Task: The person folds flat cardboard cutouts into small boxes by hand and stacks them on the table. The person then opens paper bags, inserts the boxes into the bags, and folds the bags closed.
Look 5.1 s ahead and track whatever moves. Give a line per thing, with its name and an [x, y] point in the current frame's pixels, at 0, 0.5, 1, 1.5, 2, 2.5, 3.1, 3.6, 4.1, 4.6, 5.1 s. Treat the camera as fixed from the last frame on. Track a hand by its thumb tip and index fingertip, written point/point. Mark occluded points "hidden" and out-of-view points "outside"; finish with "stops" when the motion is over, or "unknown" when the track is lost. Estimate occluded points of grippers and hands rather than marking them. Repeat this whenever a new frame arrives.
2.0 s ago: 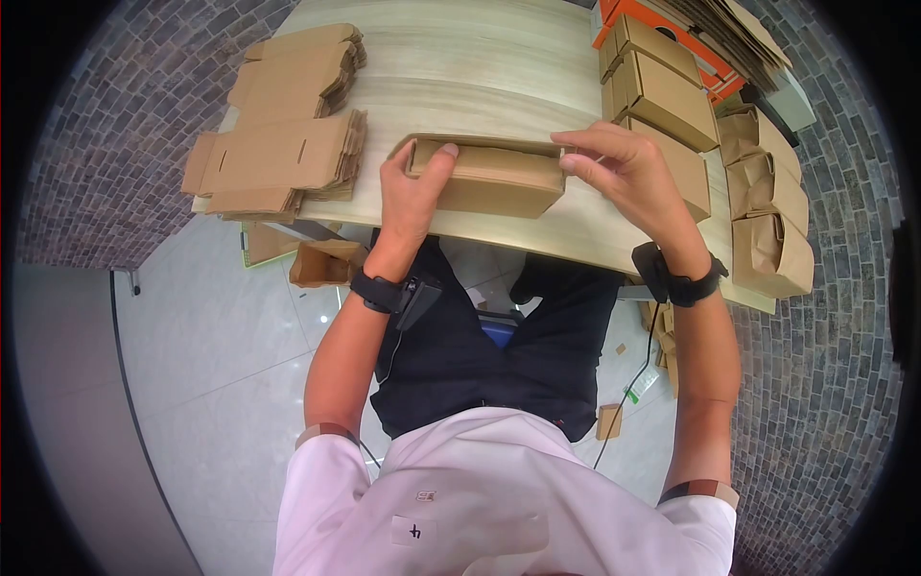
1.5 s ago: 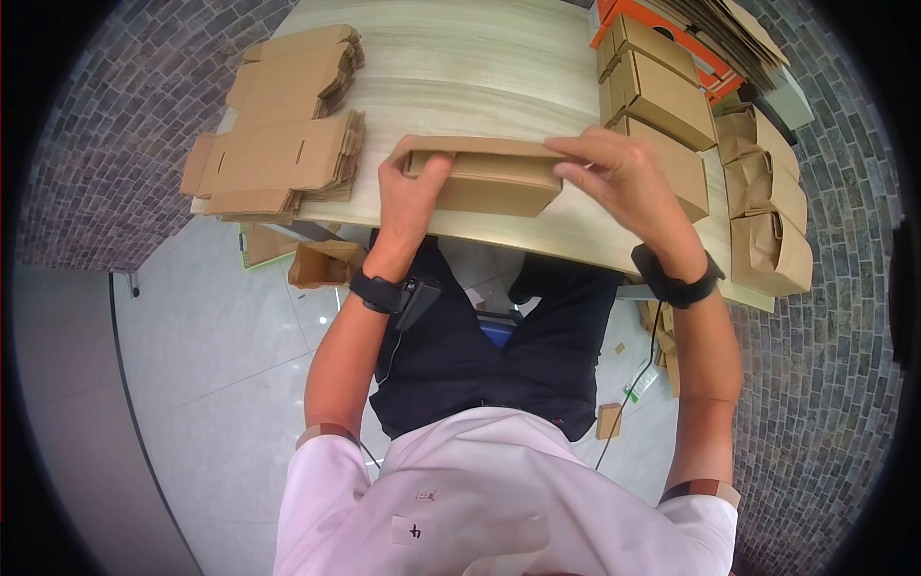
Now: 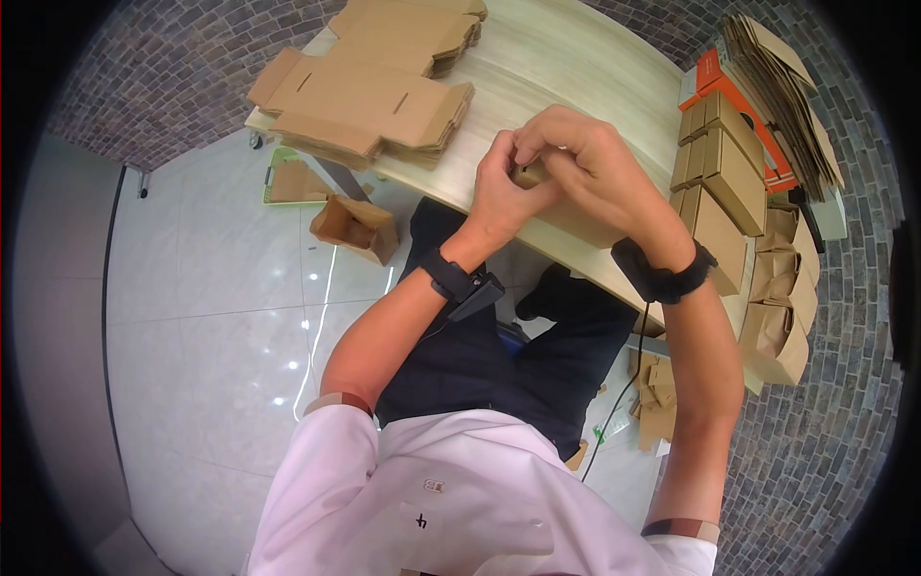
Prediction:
folded cardboard box: [576, 213] [574, 217] [585, 194] [582, 235] [671, 262] [734, 249] [731, 245] stops
left hand: [568, 180]/[540, 146] [567, 183]/[532, 135] [545, 165]/[546, 157] [534, 270]/[566, 206] [603, 284]/[674, 220] [695, 273]/[715, 191] [707, 255]/[706, 197] [701, 241]/[687, 191] [690, 250]/[675, 198] [599, 248]/[624, 191] [624, 247]/[622, 183]
right hand: [553, 150]/[530, 152] [537, 162]/[517, 157] [600, 143]/[594, 112] [607, 279]/[614, 228] [683, 301]/[703, 234] [739, 290]/[765, 247] [733, 286]/[761, 265] [729, 282]/[749, 265] [744, 289]/[766, 274] [816, 139]/[824, 134] [831, 151]/[826, 140]

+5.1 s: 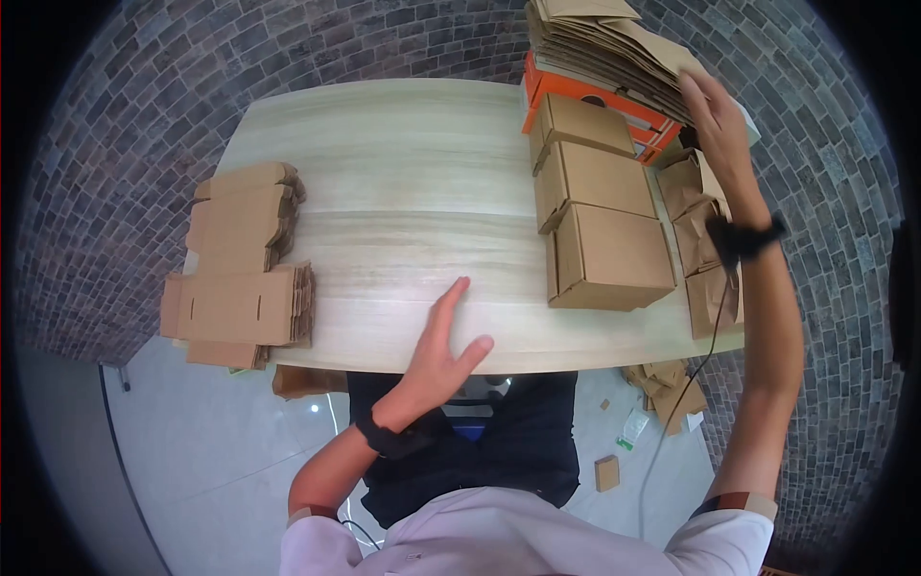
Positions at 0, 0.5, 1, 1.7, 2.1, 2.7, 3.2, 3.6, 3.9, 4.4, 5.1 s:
folded cardboard box: [616, 253] [616, 253] [630, 259] [640, 266] [641, 265] [640, 267] [648, 267] [660, 260] stops
pair of cardboard boxes: [603, 295] [603, 295] [618, 306] hidden hidden hidden hidden [633, 295] stops
stack of cardboard boxes: [597, 181] [597, 181] [616, 183] [637, 193] stops
stack of cardboard boxes: [581, 125] [581, 125] [581, 125] [581, 125] [607, 136] [619, 138] stops
brown paper bag: [622, 26] [622, 26] [622, 26] [622, 26] [622, 26] [622, 26] [622, 26] [622, 26] [622, 26] [609, 14] outside
left hand: [491, 340]/[464, 280] [539, 198]/[528, 200] [574, 204]/[596, 212] [532, 124]/[530, 144] [571, 132]/[586, 149] [585, 216]/[580, 219] [582, 216]/[580, 212] [553, 294]/[542, 256] [485, 343]/[479, 296] [487, 343]/[489, 323] [469, 343]/[449, 295]
right hand: [683, 80]/[674, 68] [695, 295]/[666, 271] [698, 285]/[663, 258] [709, 302]/[676, 274] [711, 304]/[676, 273] [651, 315]/[677, 279] [665, 317]/[688, 284] [719, 148]/[729, 127] [656, 61]/[665, 41] [642, 48]/[643, 45] [726, 29]/[726, 19]

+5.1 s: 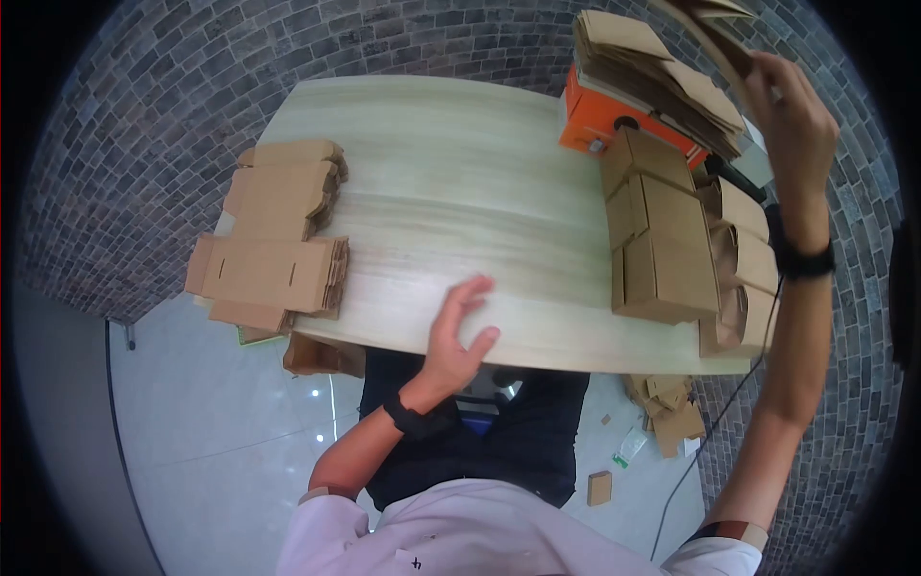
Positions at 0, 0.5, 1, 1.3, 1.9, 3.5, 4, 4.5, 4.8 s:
brown paper bag: [714, 29] [468, 273] [483, 273] [491, 277] [512, 299] [502, 306] [507, 296] [496, 272] [490, 274]
left hand: [495, 328]/[481, 282] [431, 330]/[349, 275] [453, 322]/[407, 263] [432, 290]/[422, 262] [427, 283]/[435, 263] [390, 216]/[420, 213] [383, 194]/[416, 195] [376, 193]/[405, 190] [395, 186]/[383, 166]
right hand: [752, 68]/[752, 58] [526, 363]/[534, 345] [572, 320]/[582, 300] [562, 328]/[561, 323] unknown

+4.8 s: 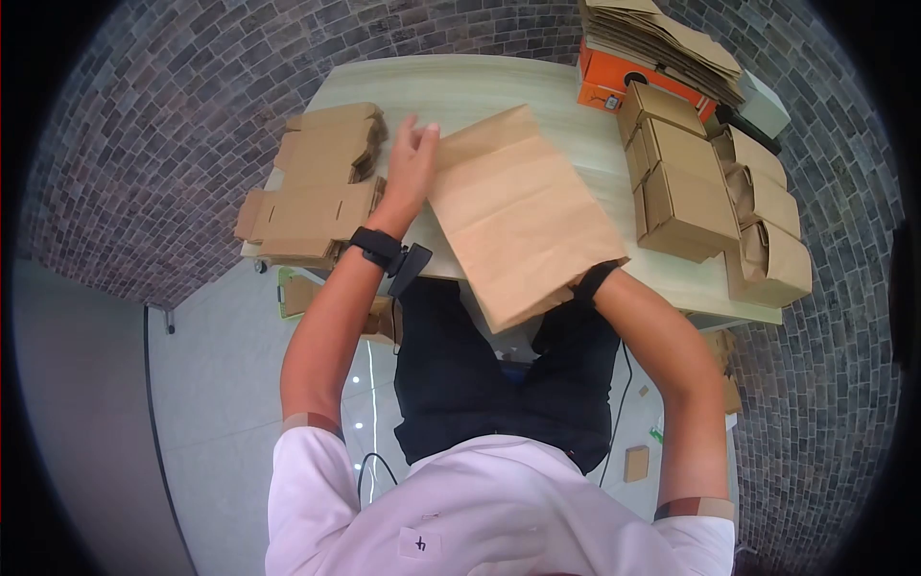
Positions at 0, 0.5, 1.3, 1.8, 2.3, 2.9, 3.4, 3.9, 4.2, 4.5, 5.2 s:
folded cardboard box: [695, 209] [695, 209] [695, 209] [695, 209] [695, 209] [695, 209] [695, 209] [695, 209] [695, 209] [693, 207] [694, 271]
pair of cardboard boxes: [672, 243] [672, 243] [672, 243] [672, 243] [672, 243] [672, 243] [672, 243] [672, 243] [672, 243] [681, 244] [674, 312]
brown paper bag: [521, 213] [515, 195] [503, 164] [486, 161] [486, 162] [505, 163] [483, 150] [479, 161] stops
left hand: [431, 125]/[420, 115] [532, 340]/[548, 300] [486, 293]/[498, 253] [501, 281]/[510, 258] [507, 275]/[507, 255] [511, 267]/[507, 245] [509, 250]/[501, 224] [580, 309]/[582, 268] [637, 221]/[619, 217] [664, 190]/[670, 200] [655, 260]/[661, 261]

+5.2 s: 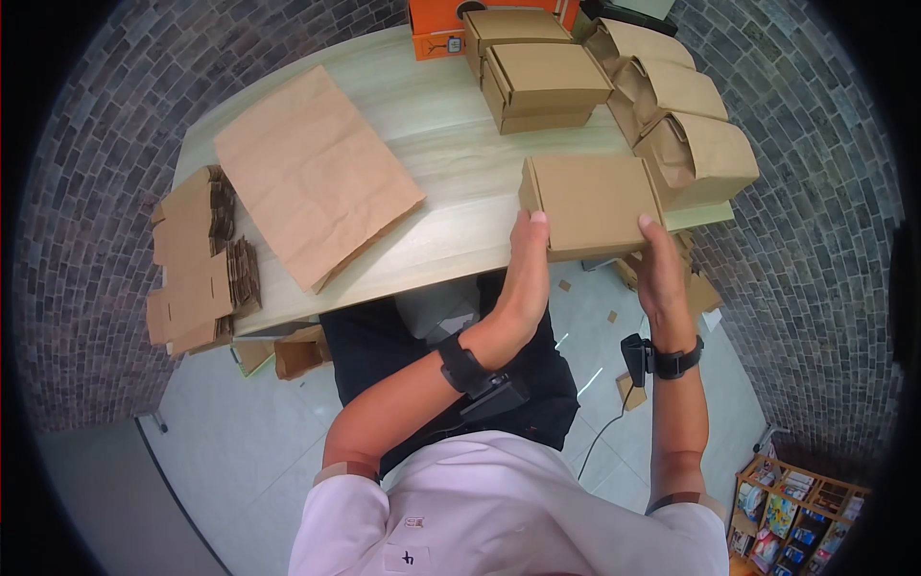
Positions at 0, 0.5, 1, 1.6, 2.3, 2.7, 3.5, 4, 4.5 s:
folded cardboard box: [594, 203] [605, 213] [616, 207] [535, 213] [541, 218] [557, 251] [443, 314] [427, 315] [452, 294]
pair of cardboard boxes: [590, 255] [598, 266] [558, 215] [538, 145] [542, 154] [546, 159] [458, 208] [411, 220] [465, 208]
left hand: [531, 213]/[551, 204] [547, 224]/[560, 219] [553, 214]/[540, 204] [526, 250]/[481, 122] [519, 251]/[478, 128] [452, 312]/[408, 183] [290, 227]/[294, 218] [305, 253]/[308, 223] [336, 263]/[341, 226]
right hand: [645, 215]/[625, 208] [654, 224]/[641, 220] [661, 217]/[649, 202] [561, 234]/[562, 98] [530, 258]/[539, 183] [554, 294]/[546, 248] [483, 326]/[450, 263] [435, 319]/[442, 210] [442, 292]/[458, 198]

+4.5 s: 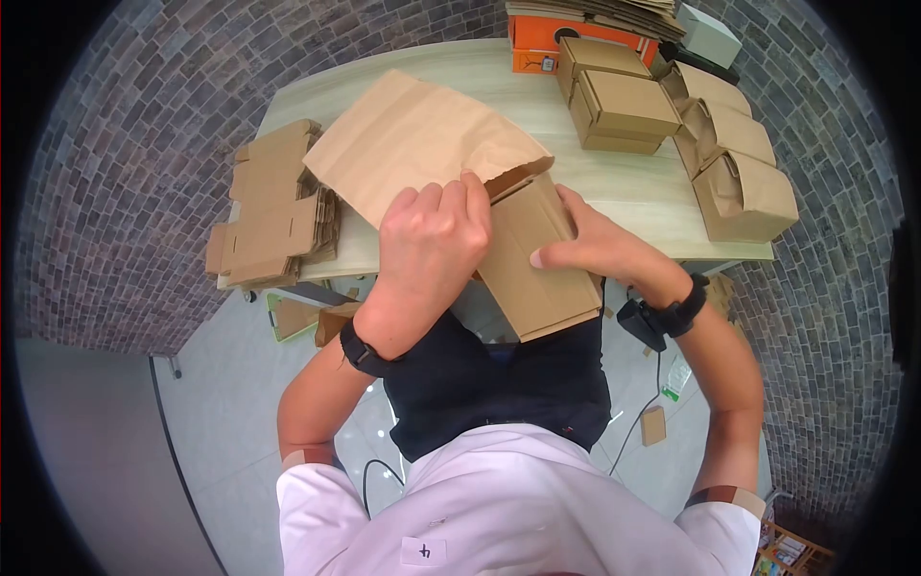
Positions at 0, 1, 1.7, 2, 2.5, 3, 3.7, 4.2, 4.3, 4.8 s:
folded cardboard box: [537, 264] [560, 271] hidden hidden hidden hidden hidden hidden hidden hidden
pair of cardboard boxes: [553, 199] [616, 259] hidden hidden hidden hidden hidden hidden hidden hidden
brown paper bag: [424, 144] [454, 151] [531, 191] [547, 207] [542, 220] [545, 200] [542, 225] [491, 184] [479, 162] [407, 121]
left hand: [451, 208]/[465, 177] [464, 220]/[479, 189] [571, 336]/[585, 310] [470, 226]/[419, 155] [417, 167]/[424, 164] [411, 203]/[427, 171] [438, 280]/[474, 232] [397, 265]/[443, 232] [394, 260]/[438, 226] [408, 239]/[443, 202]
right hand: [536, 253]/[549, 189] [562, 253]/[535, 210] [586, 218]/[566, 194] [584, 238]/[560, 212] [649, 385]/[626, 347] [722, 357]/[695, 322] [677, 353]/[649, 308] [509, 197]/[513, 180] [373, 152]/[404, 143] [502, 146]/[443, 117]

